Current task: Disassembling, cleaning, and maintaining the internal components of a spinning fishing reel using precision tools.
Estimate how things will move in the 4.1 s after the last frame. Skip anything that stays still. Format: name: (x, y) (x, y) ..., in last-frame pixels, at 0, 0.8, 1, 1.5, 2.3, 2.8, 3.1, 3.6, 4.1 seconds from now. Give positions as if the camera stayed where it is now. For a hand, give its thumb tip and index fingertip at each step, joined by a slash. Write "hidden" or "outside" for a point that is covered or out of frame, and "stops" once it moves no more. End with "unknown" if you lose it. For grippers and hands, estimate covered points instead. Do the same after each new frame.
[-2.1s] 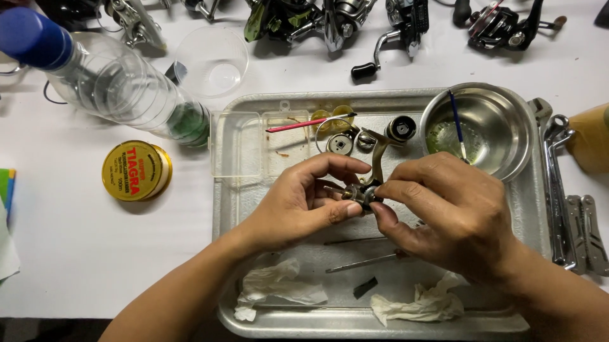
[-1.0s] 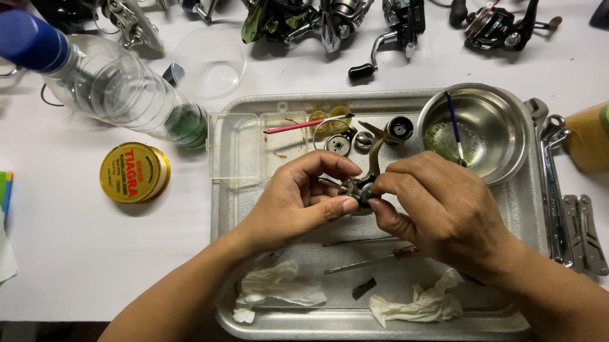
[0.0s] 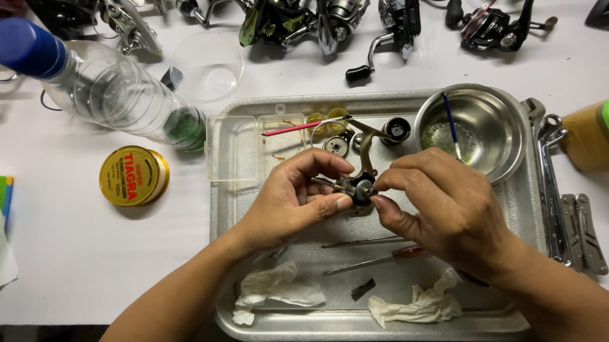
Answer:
bronze spinning reel body: (359, 188) (359, 190) (360, 191) (364, 195) (366, 200) stops
left hand: (349, 201)/(348, 172) (349, 204)/(346, 175) (350, 205)/(347, 175) (355, 212)/(350, 183) (356, 215)/(352, 189) (359, 220)/(353, 194) stops
right hand: (373, 195)/(384, 182) (365, 201)/(372, 180) (363, 203)/(371, 177) (366, 203)/(374, 190) (367, 210)/(379, 195) stops

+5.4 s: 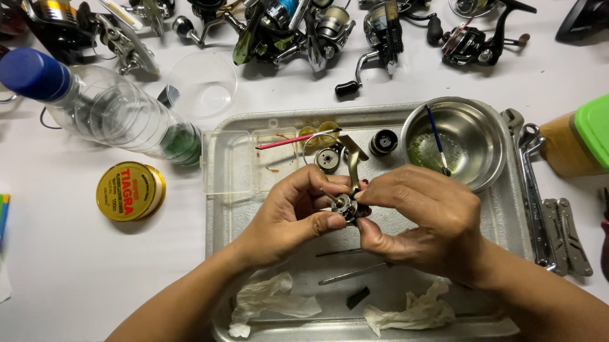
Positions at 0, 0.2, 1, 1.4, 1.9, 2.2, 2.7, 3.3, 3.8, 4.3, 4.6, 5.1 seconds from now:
bronze spinning reel body: (350, 204) (349, 200) (340, 192) (322, 178) (328, 183) (347, 202) (349, 207) (349, 207) (350, 205) (355, 210) stops
left hand: (340, 221)/(337, 197) (337, 214)/(330, 194) (324, 197)/(330, 179) (302, 180)/(304, 163) (309, 183)/(315, 168) (326, 202)/(333, 184) (333, 208)/(339, 192) (340, 217)/(323, 202) (344, 222)/(338, 202) (346, 229)/(343, 206) stops
right hand: (352, 212)/(360, 199) (351, 211)/(358, 193) (374, 192)/(376, 185) (375, 201)/(381, 185) (371, 187)/(377, 167) (359, 215)/(366, 192) (364, 209)/(371, 202) (355, 218)/(364, 201) (356, 215)/(362, 200) (369, 219)/(374, 201) (359, 217)/(361, 204) (363, 219)/(364, 208)

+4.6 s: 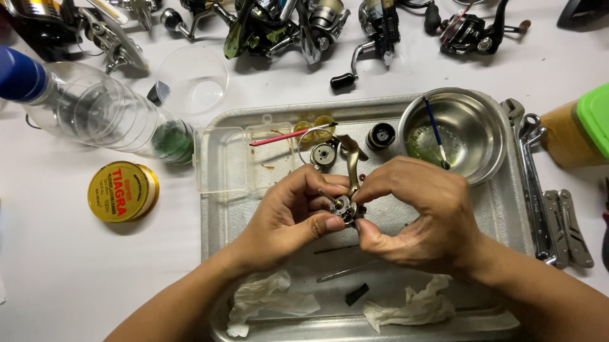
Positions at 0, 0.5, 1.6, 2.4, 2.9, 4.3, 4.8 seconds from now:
bronze spinning reel body: (347, 206) (349, 209) (341, 189) (351, 196) (349, 191) (348, 210) (347, 209)
left hand: (338, 223)/(335, 200) (340, 226)/(334, 204) (321, 189)/(317, 177) (326, 189)/(321, 205) (329, 198)/(322, 198) (348, 223)/(344, 200) (348, 221)/(343, 205)
right hand: (354, 214)/(356, 200) (358, 216)/(358, 204) (344, 218)/(356, 190) (367, 190)/(367, 179) (368, 200)/(368, 182) (356, 226)/(358, 201) (353, 231)/(359, 209)

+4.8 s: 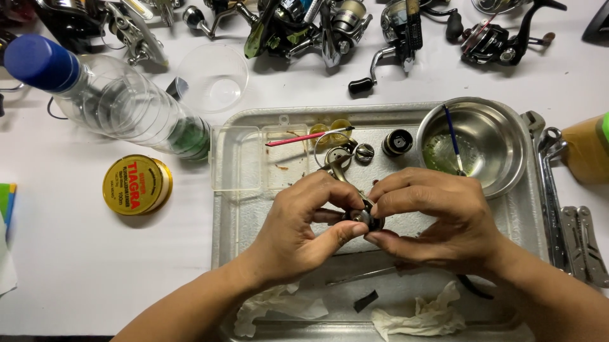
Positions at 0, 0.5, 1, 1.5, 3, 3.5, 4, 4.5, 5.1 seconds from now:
bronze spinning reel body: (364, 214) (368, 208) (392, 195) (371, 227) (354, 230) (359, 232) (356, 230) (361, 235) (362, 231)
crumpled white tissue: (421, 317) (421, 317) (421, 317) (421, 317) (408, 305) (449, 270) (366, 198) (375, 207) (374, 217)
left hand: (364, 226)/(359, 210) (358, 225)/(353, 199) (321, 218)/(326, 213) (355, 236)/(349, 214) (360, 253)/(345, 205) (363, 252)/(350, 217) (364, 235)/(354, 214) (365, 231)/(358, 220) (370, 243)/(357, 218)
right hand: (368, 237)/(376, 214) (377, 234)/(389, 212) (408, 216)/(422, 189) (386, 243)/(394, 218) (428, 327)/(426, 320) (465, 283)/(460, 261) (368, 239)/(368, 206) (371, 241)/(372, 216) (378, 232)/(381, 218)

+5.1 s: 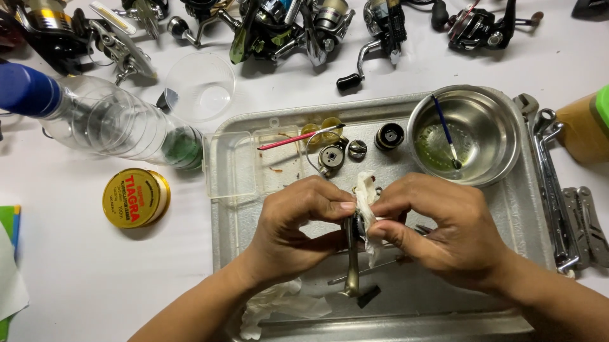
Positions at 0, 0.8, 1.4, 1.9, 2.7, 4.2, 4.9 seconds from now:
bronze spinning reel body: (354, 229) (357, 230) (361, 229) (361, 229) (361, 231) (340, 207) (325, 190)
crumpled white tissue: (367, 213) (378, 225) (386, 215) (387, 214) (384, 211) (415, 215) (425, 226)
left hand: (363, 240)/(348, 216) (362, 247)/(352, 212) (357, 248)/(360, 208) (361, 242)/(356, 213) (358, 253)/(353, 219) (346, 230)/(324, 182) (333, 209)/(311, 169)
right hand: (371, 229)/(373, 214) (369, 231)/(376, 220) (376, 229)/(379, 217) (376, 226)/(381, 219) (370, 238)/(372, 225) (413, 204)/(415, 200) (423, 214)/(424, 213)

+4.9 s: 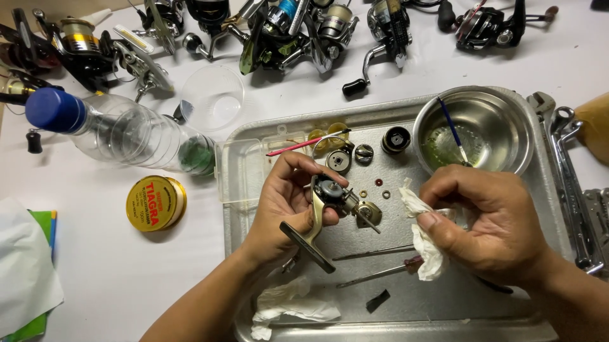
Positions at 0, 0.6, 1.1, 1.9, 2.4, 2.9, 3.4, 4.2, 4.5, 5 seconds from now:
bronze spinning reel body: (328, 195) (324, 187) (320, 186) (316, 186) (304, 171) (304, 171) (303, 168) (308, 167) (254, 144) (288, 167)
crumpled white tissue: (425, 231) (419, 234) (392, 245) (407, 264) (387, 255) (419, 284) (447, 305) stops
red-handled screwdriver: (395, 270) (395, 270) (395, 270) (395, 270) (395, 270) (395, 270) (395, 270) (400, 271) (421, 271) (463, 188)
long screwdriver with clear yellowish handle: (400, 249) (400, 249) (400, 249) (400, 249) (367, 259) (410, 252) stops
left hand: (336, 214)/(315, 175) (326, 204)/(319, 161) (329, 203)/(313, 164) (328, 204)/(314, 158) (317, 189)/(301, 146) (320, 188)/(299, 149) (318, 177)/(306, 140) (319, 232)/(313, 137) (244, 151)/(247, 116) (298, 168)/(293, 150)
right hand: (425, 219)/(428, 218) (419, 221)/(422, 220) (394, 271)/(410, 262) (400, 220)/(400, 186) (400, 274)/(397, 256) (440, 299)/(432, 295) (469, 248)/(488, 243) (417, 269)/(438, 262) (453, 271)/(447, 250) (512, 195)/(472, 180)

